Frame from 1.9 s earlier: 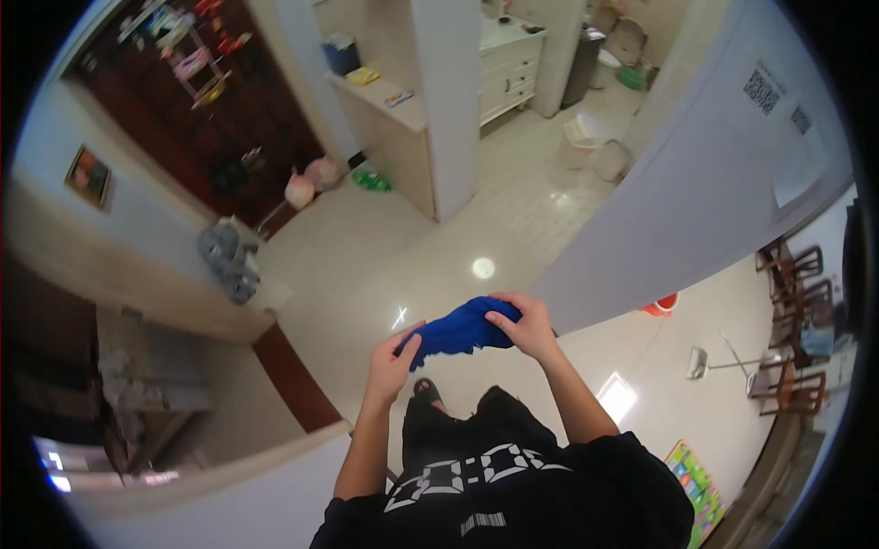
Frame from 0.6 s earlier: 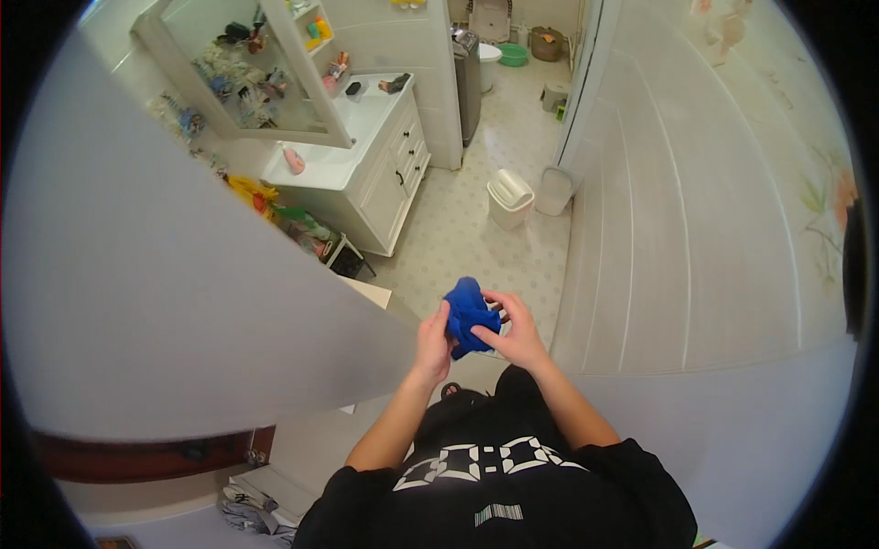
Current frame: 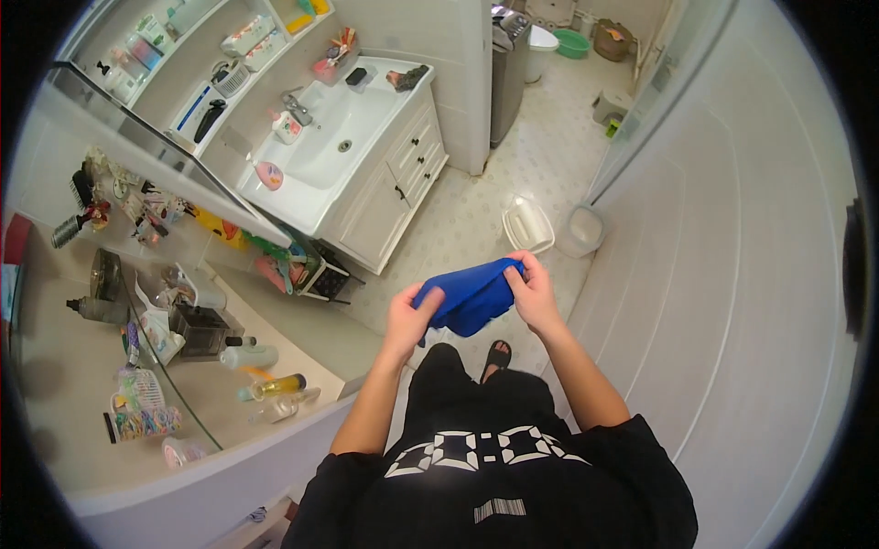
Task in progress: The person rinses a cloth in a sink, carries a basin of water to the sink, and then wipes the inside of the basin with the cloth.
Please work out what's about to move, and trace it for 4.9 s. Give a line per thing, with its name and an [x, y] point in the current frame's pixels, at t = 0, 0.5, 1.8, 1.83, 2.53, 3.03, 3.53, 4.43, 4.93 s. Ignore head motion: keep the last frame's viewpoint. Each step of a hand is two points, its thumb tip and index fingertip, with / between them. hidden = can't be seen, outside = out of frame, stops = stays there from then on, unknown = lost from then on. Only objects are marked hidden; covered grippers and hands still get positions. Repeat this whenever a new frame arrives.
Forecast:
blue cloth: [471, 295] [420, 181] [320, 133] [321, 132] [321, 131] [321, 130] [322, 131] [328, 147] [327, 135]
left hand: [438, 291]/[441, 292] [393, 173]/[412, 180] [302, 149]/[310, 139] [304, 147]/[312, 137] [321, 131]/[318, 131] [320, 131]/[317, 131] [320, 132]/[318, 132] [320, 152]/[326, 155] [312, 147]/[319, 139]
right hand: [504, 267]/[500, 262] [438, 143]/[440, 135] [326, 98]/[320, 91] [319, 97]/[312, 88] [296, 105]/[290, 102] [294, 104]/[290, 103] [293, 105]/[289, 104] [327, 137]/[326, 143] [341, 126]/[330, 121]

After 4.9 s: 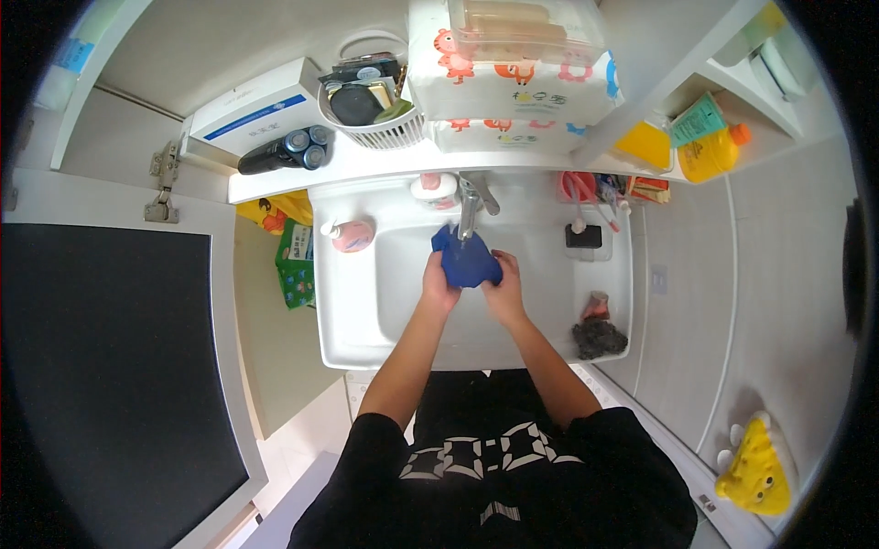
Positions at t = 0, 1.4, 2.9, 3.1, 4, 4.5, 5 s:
blue cloth: [466, 259] [470, 272] [458, 283] [455, 269] [460, 271] [455, 285] [457, 278]
left hand: [438, 245]/[458, 241] [459, 249]/[467, 252] [447, 254]/[444, 258] [454, 268]/[438, 257] [443, 255]/[448, 250] [436, 260]/[438, 270] [439, 273]/[441, 258]
right hand: [487, 277]/[488, 252] [476, 257]/[477, 245] [459, 241]/[465, 256] [474, 238]/[461, 251] [469, 252]/[461, 256] [463, 248]/[462, 265] [484, 253]/[469, 256]

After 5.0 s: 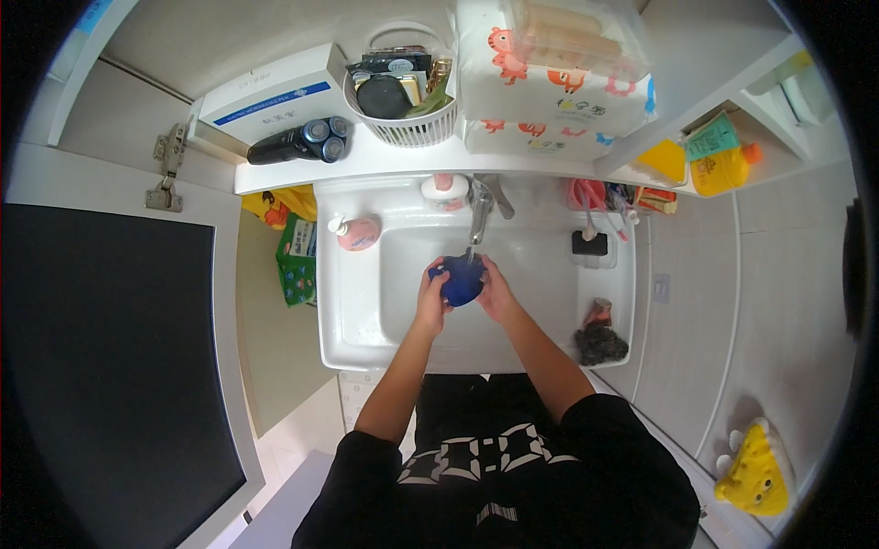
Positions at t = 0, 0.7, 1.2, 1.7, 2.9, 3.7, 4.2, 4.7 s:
left hand: [443, 275]/[445, 260] [466, 280]/[467, 274] [429, 270]/[441, 273] [435, 270]/[441, 262] [405, 278]/[416, 278] [398, 277]/[396, 282] [409, 306]/[416, 302] [439, 295]/[440, 297]
right hand: [487, 256]/[471, 258] [469, 280]/[465, 253] [488, 267]/[487, 259] [479, 278]/[485, 262] [521, 246]/[516, 265] [511, 261]/[525, 240] [518, 277]/[517, 257] [501, 264]/[507, 262]

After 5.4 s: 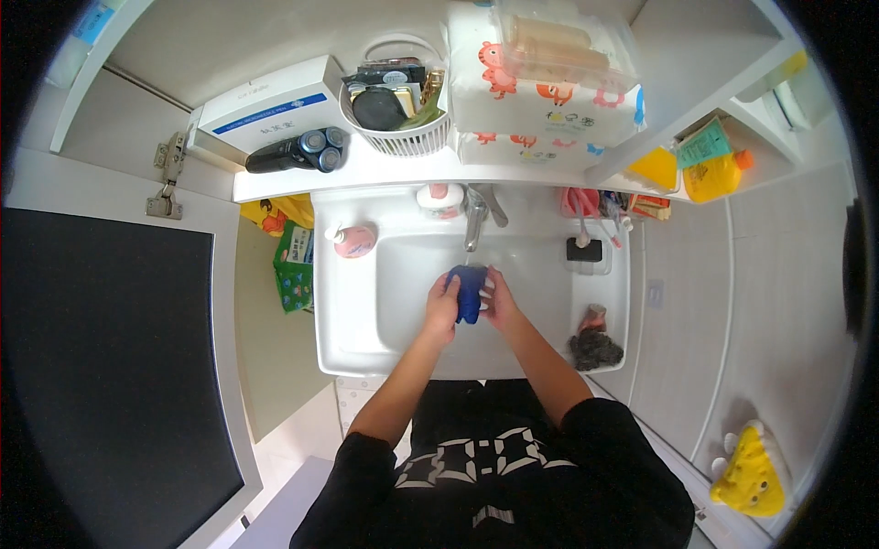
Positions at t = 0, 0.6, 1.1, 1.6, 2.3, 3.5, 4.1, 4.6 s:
blue cloth: [468, 292] [465, 292] [467, 289] [465, 320] [464, 273] [456, 271] [467, 281] [467, 290]
left hand: [457, 279]/[462, 272] [469, 263]/[457, 271] [453, 272]/[449, 267] [476, 260]/[470, 267] [445, 271]/[463, 274] [463, 259]/[453, 255] [456, 269]/[441, 258] [478, 290]/[468, 271]
right hand: [489, 270]/[478, 271] [472, 265]/[456, 266] [479, 254]/[468, 262] [479, 261]/[463, 265] [485, 255]/[471, 261] [482, 253]/[468, 263] [489, 262]/[479, 265] [480, 267]/[477, 258]

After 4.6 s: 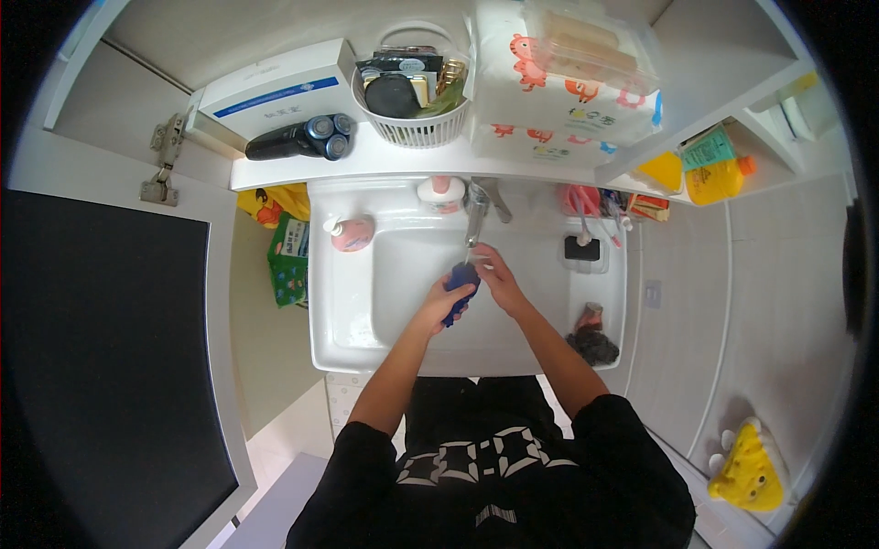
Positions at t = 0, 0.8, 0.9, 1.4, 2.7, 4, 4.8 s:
blue cloth: [461, 287] [461, 285] [461, 282] [459, 274] [453, 305] [453, 311] [459, 303]
left hand: [472, 287]/[461, 268] [477, 296]/[465, 274] [477, 287]/[470, 275] [459, 266]/[468, 264] [478, 323]/[468, 308] [477, 301]/[467, 320] [461, 285]/[447, 299]
right hand: [474, 264]/[471, 255] [468, 261]/[469, 259] [484, 256]/[481, 249] [509, 210]/[496, 229] [463, 307]/[463, 292] [470, 303]/[464, 293] [459, 313]/[457, 305]

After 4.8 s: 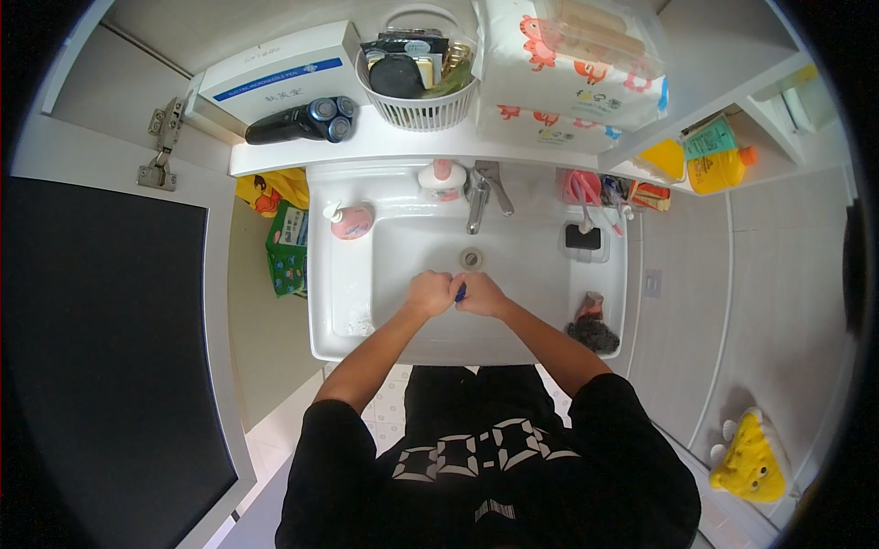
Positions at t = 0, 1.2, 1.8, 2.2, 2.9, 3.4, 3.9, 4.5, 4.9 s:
blue cloth: [459, 292] [451, 292] [450, 286] [450, 291] [434, 289] [442, 297] [390, 337] [314, 491] [272, 514]
left hand: [461, 274]/[447, 288] [447, 271]/[452, 303] [440, 274]/[452, 292] [442, 281]/[447, 298] [422, 278]/[431, 302] [427, 286]/[427, 302] [391, 350]/[372, 339] [306, 496]/[297, 486] [267, 519]/[266, 520]
right hand: [459, 302]/[456, 295] [447, 294]/[445, 272] [448, 258]/[454, 270] [453, 265]/[455, 280] [441, 261]/[441, 273] [449, 273]/[449, 278] [395, 329]/[391, 314] [311, 488]/[293, 480] [264, 507]/[258, 503]

